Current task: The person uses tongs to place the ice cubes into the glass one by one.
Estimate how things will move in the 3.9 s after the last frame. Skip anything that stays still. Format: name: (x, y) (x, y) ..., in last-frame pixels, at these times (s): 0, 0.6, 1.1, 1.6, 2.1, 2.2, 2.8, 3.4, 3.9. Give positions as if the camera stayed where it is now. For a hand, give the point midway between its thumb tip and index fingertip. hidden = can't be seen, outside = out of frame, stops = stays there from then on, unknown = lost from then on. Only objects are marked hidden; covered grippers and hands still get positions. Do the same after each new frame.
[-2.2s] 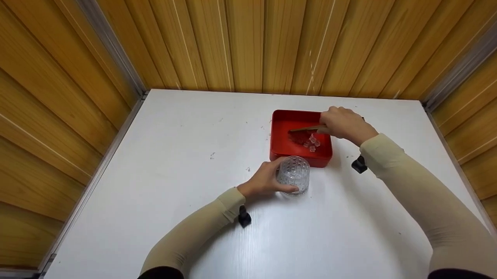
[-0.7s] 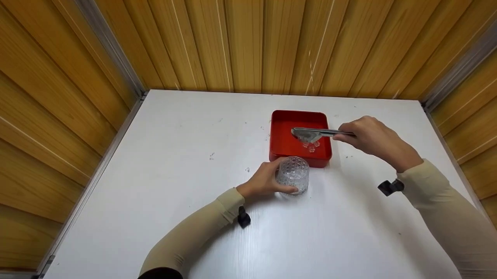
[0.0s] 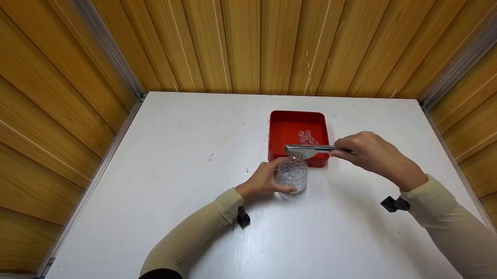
metal tongs: (322, 149) (320, 159) (320, 158) (320, 160) (321, 159) (321, 158) (322, 154) (326, 137) (326, 126)
clear ice cube: (296, 153) (292, 162) (293, 162) (293, 163) hidden hidden hidden hidden hidden
right hand: (337, 161) (334, 169) (333, 169) (333, 170) (335, 170) (335, 170) (334, 164) (337, 144) (336, 136)

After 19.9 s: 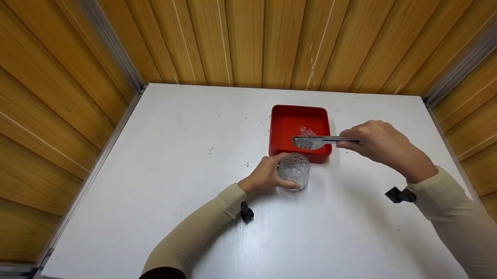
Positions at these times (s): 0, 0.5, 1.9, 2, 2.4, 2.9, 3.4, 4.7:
metal tongs: (328, 140) (325, 149) (323, 155) (323, 154) (322, 154) (321, 155) (321, 153) (325, 135)
right hand: (344, 151) (341, 159) (337, 165) (336, 164) (334, 163) (334, 164) (333, 162) (339, 145)

